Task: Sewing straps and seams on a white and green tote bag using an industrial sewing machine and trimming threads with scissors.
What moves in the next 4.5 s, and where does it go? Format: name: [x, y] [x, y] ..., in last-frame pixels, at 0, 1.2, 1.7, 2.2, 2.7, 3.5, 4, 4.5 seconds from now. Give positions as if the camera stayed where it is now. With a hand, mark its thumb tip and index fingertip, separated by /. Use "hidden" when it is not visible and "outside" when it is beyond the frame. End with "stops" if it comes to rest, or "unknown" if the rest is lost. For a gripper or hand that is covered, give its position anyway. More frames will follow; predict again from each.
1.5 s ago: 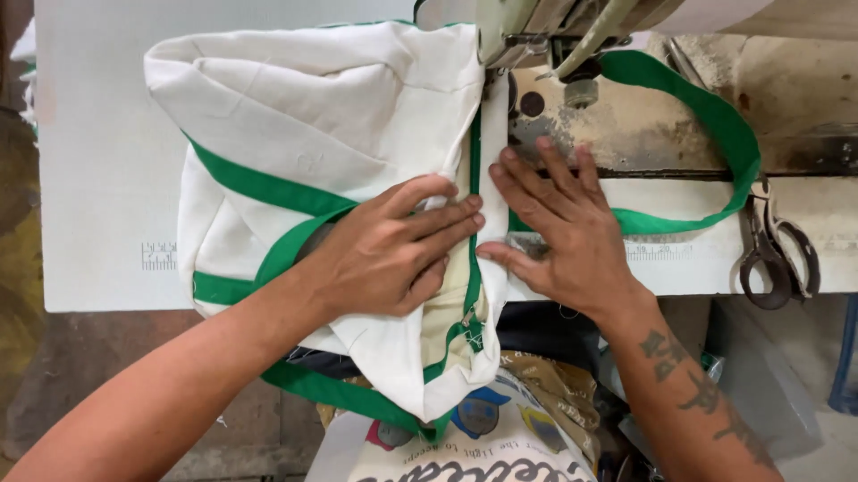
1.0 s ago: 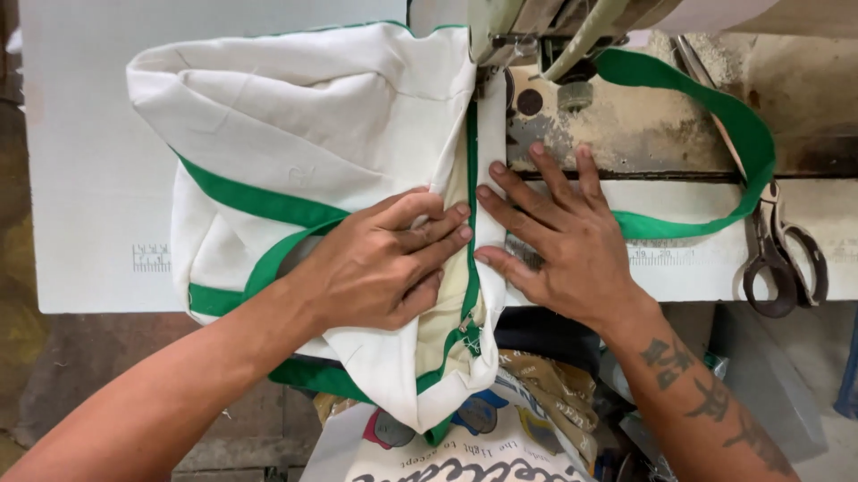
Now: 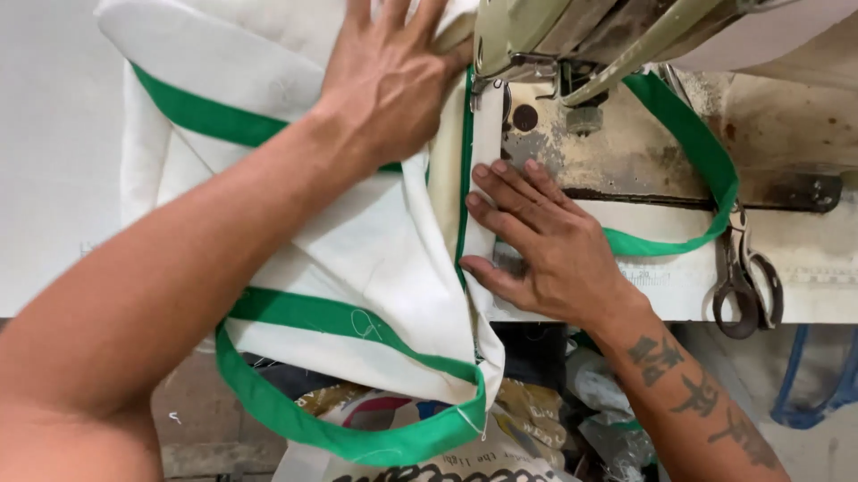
white tote bag with green straps: [315, 181] [331, 184] [329, 172] [324, 171] [326, 165] [323, 160] [317, 135] [325, 162]
left hand: [441, 84]/[467, 43] [464, 416]/[451, 389] [448, 293]/[466, 248] [450, 290]/[461, 262] [460, 275]/[463, 239] [445, 236]/[464, 192] [445, 201]/[464, 159] [465, 377]/[446, 388]
right hand: [462, 262]/[467, 200] [462, 301]/[498, 269] [474, 303]/[482, 289] [474, 264]/[488, 226] [464, 259]/[476, 189] [462, 247]/[473, 174] [467, 216]/[474, 144] [506, 219]/[539, 172]

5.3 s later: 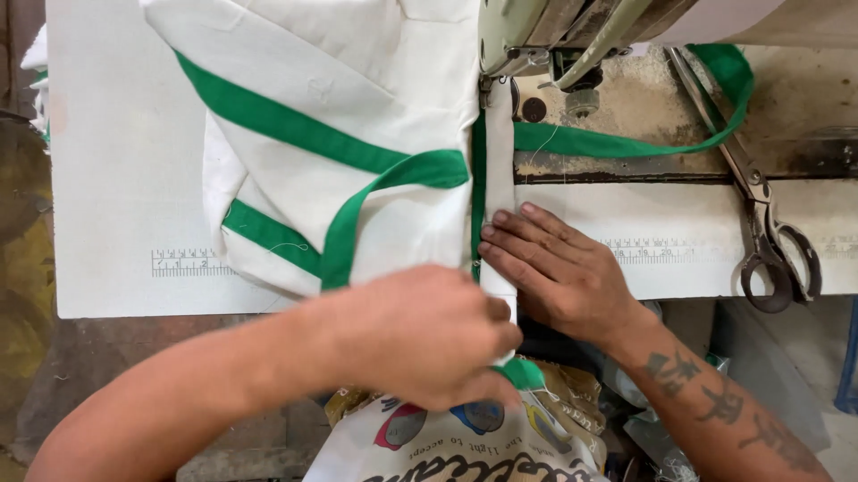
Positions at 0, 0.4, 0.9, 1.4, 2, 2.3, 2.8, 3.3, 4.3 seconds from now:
white tote bag with green straps: [355, 154] [351, 135] [355, 139] [348, 137] [345, 143] [345, 143] [340, 143] [335, 141] [337, 118]
left hand: [498, 359]/[483, 350] [457, 233]/[477, 204] [477, 204]/[496, 196] [483, 228]/[500, 211] [476, 206]/[480, 182] [472, 210]/[480, 187] [467, 218]/[491, 172] [460, 219]/[489, 171] [460, 176]/[480, 119]
right hand: [500, 283]/[484, 247] [495, 271]/[474, 248] [508, 281]/[477, 246] [498, 283]/[473, 252] [503, 280]/[474, 251] [500, 283]/[472, 250] [499, 283]/[470, 251] [495, 209]/[496, 149] [491, 188]/[486, 124]

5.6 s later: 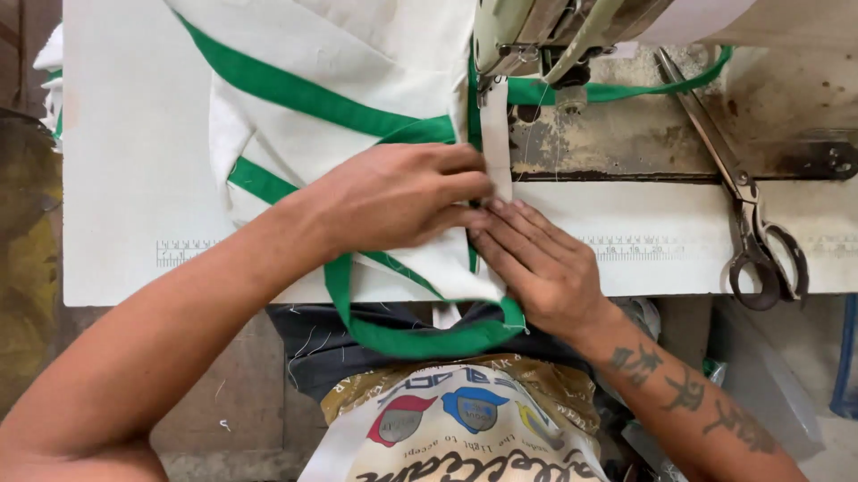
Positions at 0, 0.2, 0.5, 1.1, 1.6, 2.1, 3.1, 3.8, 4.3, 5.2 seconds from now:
white tote bag with green straps: [359, 127] [357, 125] [360, 126] [368, 126] [366, 119] [353, 132] [348, 125] [343, 133] [343, 135] [340, 128]
left hand: [487, 227]/[492, 213] [462, 225]/[451, 211] [484, 225]/[482, 217] [470, 210]/[486, 225] [513, 232]/[501, 230] [482, 236]/[478, 214] [469, 209]/[494, 170] [464, 211]/[478, 171] [462, 207]/[461, 186] [459, 198]/[467, 164]
right hand: [492, 253]/[470, 238] [487, 264]/[471, 240] [491, 277]/[478, 256] [480, 296]/[483, 285] [488, 294]/[485, 290] [492, 282]/[492, 264] [512, 268]/[485, 232] [489, 214]/[492, 155] [483, 201]/[489, 154] [487, 197]/[485, 146]

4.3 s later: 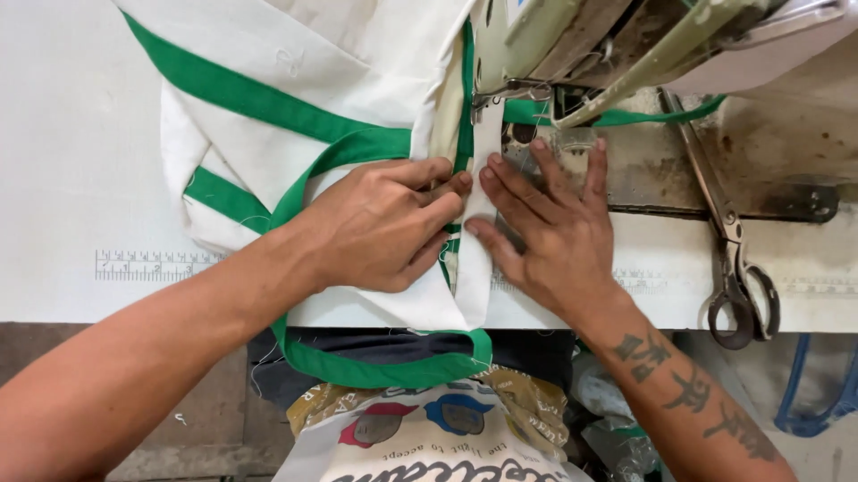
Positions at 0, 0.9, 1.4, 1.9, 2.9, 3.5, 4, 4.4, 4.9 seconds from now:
white tote bag with green straps: [319, 141] [316, 131] [327, 113] [328, 110] [324, 101] [318, 100] [318, 99] [321, 107] [326, 107]
left hand: [449, 230]/[448, 207] [446, 221]/[456, 183] [455, 116]/[452, 99] [474, 137]/[476, 57] [464, 156]/[474, 86] [458, 172]/[461, 152] [458, 183]/[476, 149] [458, 187]/[464, 162] [460, 123]/[471, 75]
right hand: [470, 220]/[480, 172] [474, 216]/[476, 163] [475, 207]/[479, 153] [478, 210]/[480, 149] [477, 204]/[480, 135] [479, 204]/[491, 122] [476, 201]/[492, 126] [479, 201]/[482, 143] [482, 208]/[482, 140]

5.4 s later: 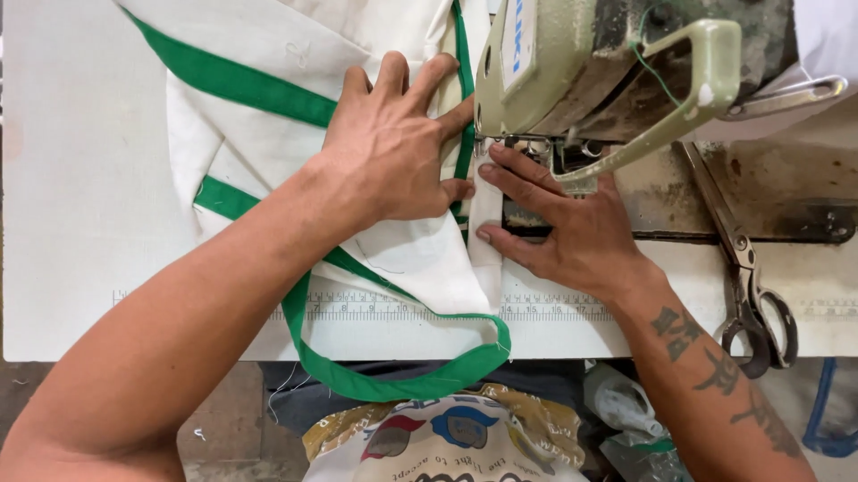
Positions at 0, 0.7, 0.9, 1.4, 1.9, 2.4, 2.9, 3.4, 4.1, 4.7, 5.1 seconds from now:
white tote bag with green straps: [322, 141] [324, 157] [314, 170] [326, 154] [331, 142] [333, 132] [340, 130] [323, 145] [330, 148] [318, 143] [320, 142]
large metal scissors: [741, 250] [741, 250] [741, 250] [741, 250] [741, 250] [741, 250] [741, 250] [741, 250] [741, 250] [713, 277] [644, 258]
left hand: [474, 187]/[475, 101] [464, 310]/[457, 309] [467, 330]/[454, 336] [453, 352]/[400, 274] [482, 323]/[425, 247] [474, 223]/[493, 210] [508, 235]/[492, 236] [466, 259]/[457, 246] [475, 247]/[468, 229] [442, 172]/[454, 166] [455, 171]/[444, 171]
right hand: [489, 234]/[485, 168] [492, 223]/[493, 153] [507, 263]/[480, 241] [482, 354]/[467, 282] [489, 326]/[477, 285] [498, 315]/[493, 286] [485, 311]/[485, 295] [492, 304]/[483, 301] [552, 281]/[524, 228] [640, 233]/[633, 217] [521, 213]/[534, 227]

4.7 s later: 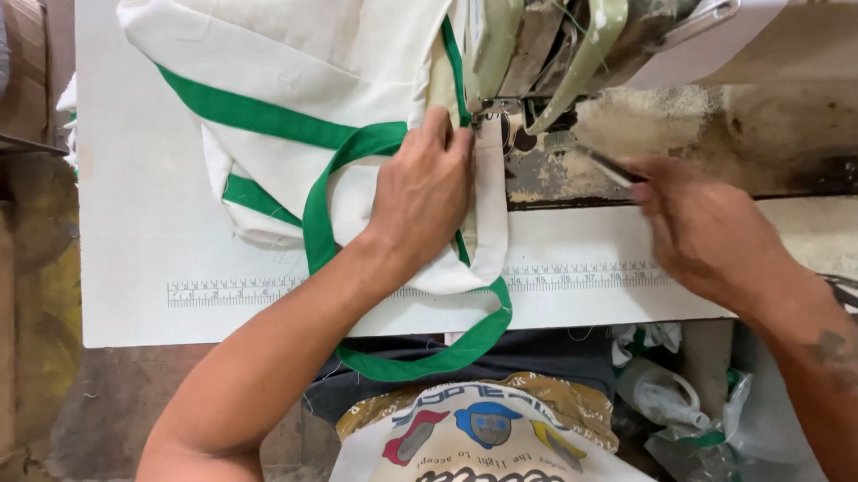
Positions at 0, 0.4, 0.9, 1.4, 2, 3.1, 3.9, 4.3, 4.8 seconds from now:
large metal scissors: [724, 234] [647, 218] [739, 225] [698, 224] [695, 213] [759, 192] stops
left hand: [448, 158]/[458, 152] [457, 152]/[447, 154] [478, 170]/[469, 162] [468, 172]/[461, 169] [474, 162]/[467, 168] [510, 298]/[502, 275] [484, 303]/[463, 214] [476, 317]/[457, 245] [463, 306]/[459, 232]
right hand: [645, 200]/[638, 186] [524, 188]/[540, 202] [650, 165]/[640, 177] [562, 183]/[578, 184] [552, 184]/[575, 197] [506, 273]/[486, 252] [508, 230]/[493, 204] [712, 356]/[738, 338] [504, 261]/[494, 242]

